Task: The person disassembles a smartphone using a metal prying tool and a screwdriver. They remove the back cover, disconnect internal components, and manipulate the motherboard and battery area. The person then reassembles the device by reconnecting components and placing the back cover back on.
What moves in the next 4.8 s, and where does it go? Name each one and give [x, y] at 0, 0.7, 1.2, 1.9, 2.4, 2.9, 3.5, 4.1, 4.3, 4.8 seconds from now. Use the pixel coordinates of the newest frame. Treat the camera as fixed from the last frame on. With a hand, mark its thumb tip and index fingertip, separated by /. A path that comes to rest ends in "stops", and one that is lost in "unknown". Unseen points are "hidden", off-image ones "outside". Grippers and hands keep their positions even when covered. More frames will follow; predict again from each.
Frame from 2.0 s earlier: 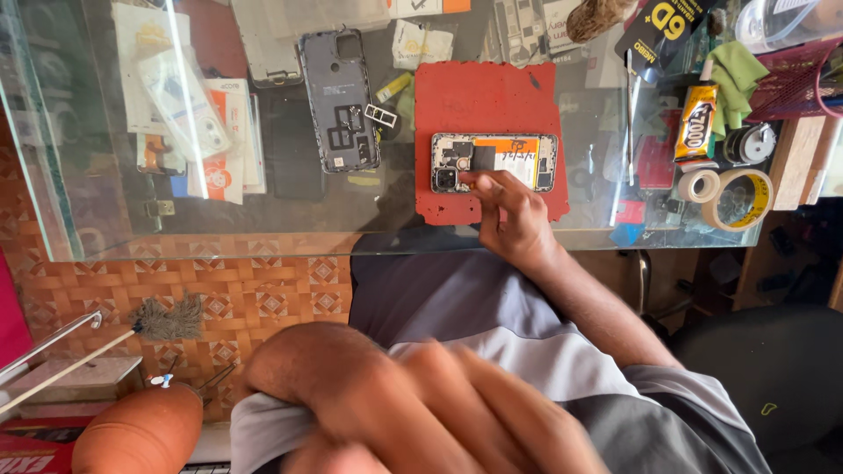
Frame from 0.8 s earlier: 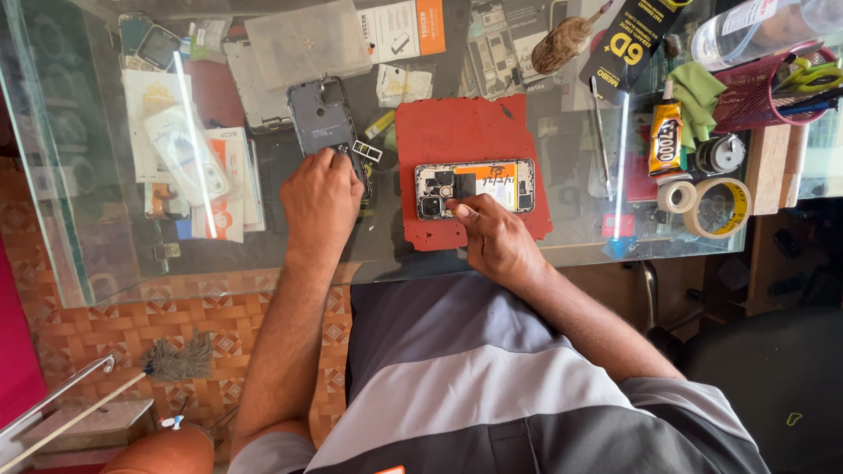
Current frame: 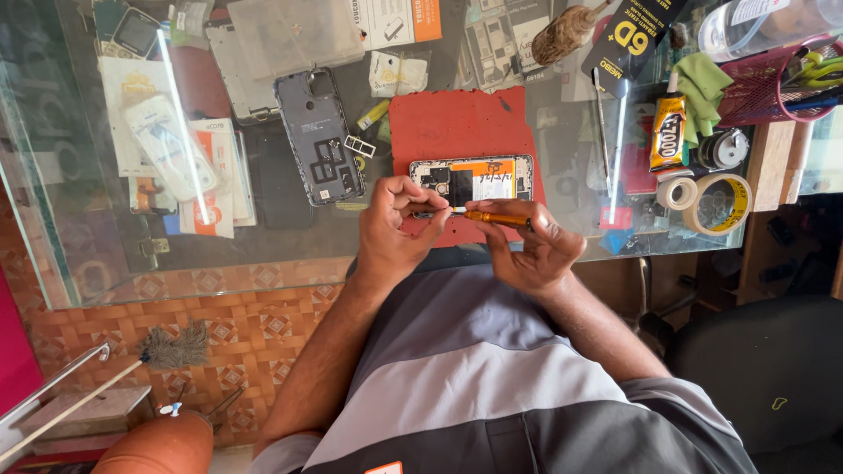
orange precision screwdriver: [498, 217] [500, 204] [496, 212] [456, 165] [445, 163] [455, 169] [446, 164] [457, 161] [459, 157] [467, 162]
left hand: [445, 211]/[417, 193] [445, 207]/[414, 189] [448, 211]/[415, 195] [440, 176]/[416, 153] [426, 178]/[421, 153] [418, 177]/[412, 154] [329, 147]/[325, 143] [326, 155]/[318, 155] [343, 164]/[335, 161] [410, 192]/[379, 170]
right hand: [486, 224]/[544, 211] [492, 212]/[533, 203] [487, 218]/[531, 212] [466, 171]/[471, 151] [464, 169]/[466, 153] [449, 167]/[470, 153] [444, 171]/[455, 151] [449, 167]/[465, 144] [451, 166]/[466, 147] [451, 162]/[478, 142]

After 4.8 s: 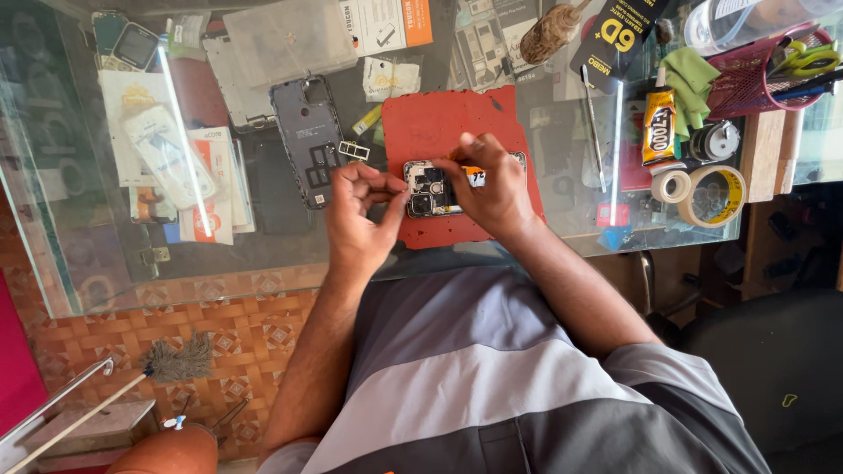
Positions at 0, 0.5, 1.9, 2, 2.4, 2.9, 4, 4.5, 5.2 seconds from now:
orange precision screwdriver: [461, 161] [477, 194] [548, 171] [544, 170] [551, 167] [550, 165] [549, 164] [570, 197] [544, 151]
left hand: [406, 193]/[375, 172] [434, 200]/[406, 181] [497, 186]/[515, 151] [491, 184]/[508, 150] [329, 149]/[337, 136] [335, 157]/[333, 151] [470, 188]/[451, 160] [504, 192]/[484, 161] [511, 160]/[507, 126]
right hand: [446, 161]/[470, 139] [463, 203]/[515, 179] [532, 173]/[573, 162] [528, 179]/[569, 161] [529, 166]/[572, 149] [537, 164]/[575, 149] [531, 165]/[572, 152] [542, 200]/[617, 197] [540, 163]/[576, 142]

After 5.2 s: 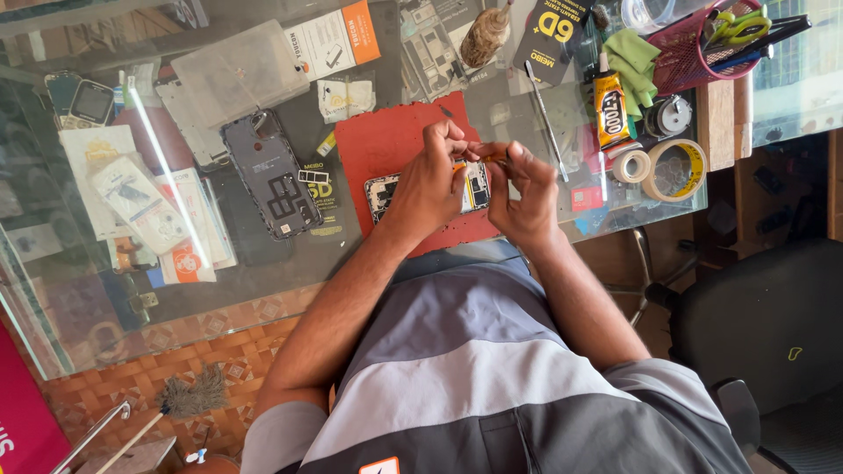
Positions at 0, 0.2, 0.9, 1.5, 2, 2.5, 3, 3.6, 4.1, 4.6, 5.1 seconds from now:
orange precision screwdriver: [491, 155] [495, 152] [490, 142] [487, 152] [490, 149] [513, 138] [541, 211] [512, 190] [512, 188] [509, 188] [508, 182]
left hand: [467, 165]/[455, 135] [462, 168]/[456, 132] [331, 173]/[331, 154] [282, 178]/[279, 173] [288, 175]/[277, 177] [417, 194]/[404, 176] [483, 208]/[463, 196] [488, 192]/[484, 174] [475, 189]/[488, 173] [316, 173]/[314, 162] [294, 178]/[292, 174]
right hand: [493, 166]/[517, 145] [494, 162]/[516, 139] [488, 159]/[511, 144] [477, 150]/[503, 135] [478, 150]/[500, 132] [496, 147]/[534, 125] [513, 214]/[579, 212] [511, 200]/[542, 184] [506, 194]/[535, 181] [502, 199]/[529, 188] [497, 191]/[528, 177]

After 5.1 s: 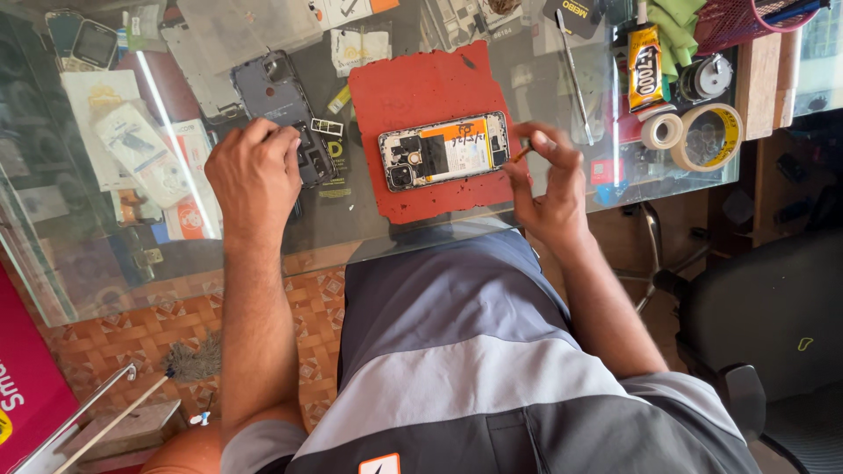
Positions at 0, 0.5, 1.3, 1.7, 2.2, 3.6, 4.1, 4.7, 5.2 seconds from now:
orange precision screwdriver: [522, 153] [526, 155] [534, 153] [487, 201] [469, 209] [467, 211] [487, 181] [554, 164] [575, 119]
left hand: [294, 141]/[291, 136] [296, 143]/[288, 145] [319, 161]/[306, 155] [428, 202]/[388, 188] [433, 207]/[392, 196] [441, 213]/[408, 199] [454, 221]/[449, 207] [420, 200]/[416, 204] [432, 187]/[433, 178]
right hand: [509, 163]/[545, 147] [510, 159]/[554, 145] [516, 162]/[562, 147] [464, 205]/[532, 194] [455, 212]/[496, 211] [463, 217]/[469, 203] [471, 209]/[483, 204] [529, 165]/[526, 187] [548, 129]/[558, 111]

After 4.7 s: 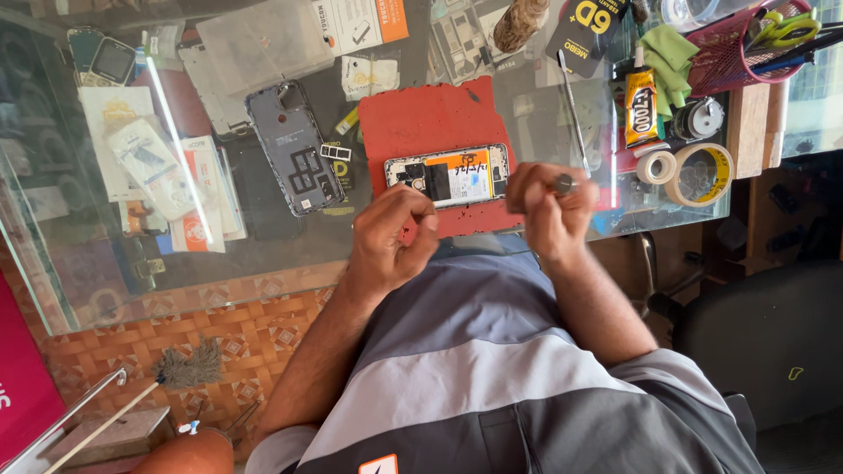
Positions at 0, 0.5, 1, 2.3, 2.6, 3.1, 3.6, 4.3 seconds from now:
orange precision screwdriver: [560, 186] [580, 146] [510, 198] [484, 230] [491, 218] [505, 219] [490, 223] [501, 200]
left hand: [432, 214]/[428, 218] [444, 203]/[445, 194] [451, 207]/[443, 202] [464, 229]/[462, 238] [469, 234]/[465, 240] [450, 223]/[459, 249] [469, 228]/[466, 248] [467, 228]/[466, 230]
right hand: [537, 185]/[533, 206] [554, 154]/[565, 137] [489, 205]/[552, 198] [472, 232]/[479, 220] [473, 231]/[482, 220] [473, 225]/[475, 220] [474, 231]/[483, 220] [480, 221]/[489, 217]

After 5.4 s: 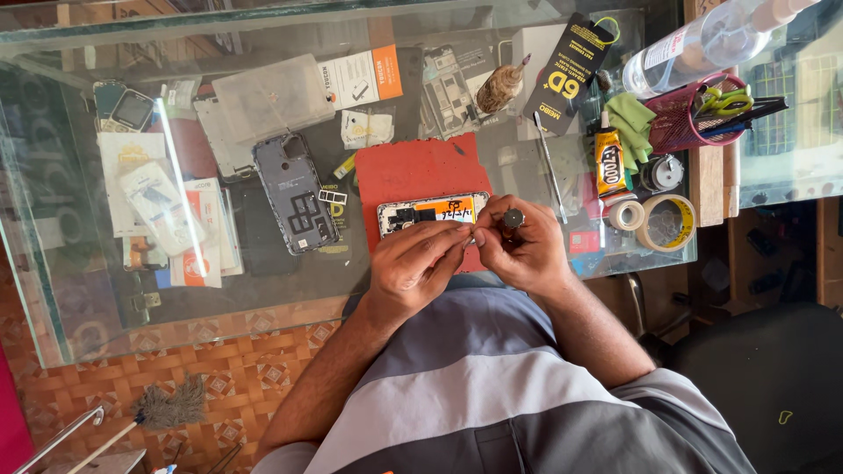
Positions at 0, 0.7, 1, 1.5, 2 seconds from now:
orange precision screwdriver: [511, 220] [492, 211] [489, 209] [486, 208] [536, 184]
left hand: [462, 239]/[462, 229] [467, 241]/[466, 229] [469, 239]/[464, 230] [468, 237]/[460, 228] [426, 218]/[424, 227]
right hand: [479, 229]/[485, 229] [484, 231]/[485, 228] [485, 230]/[485, 227] [483, 230]/[483, 225] [510, 195]/[518, 197]

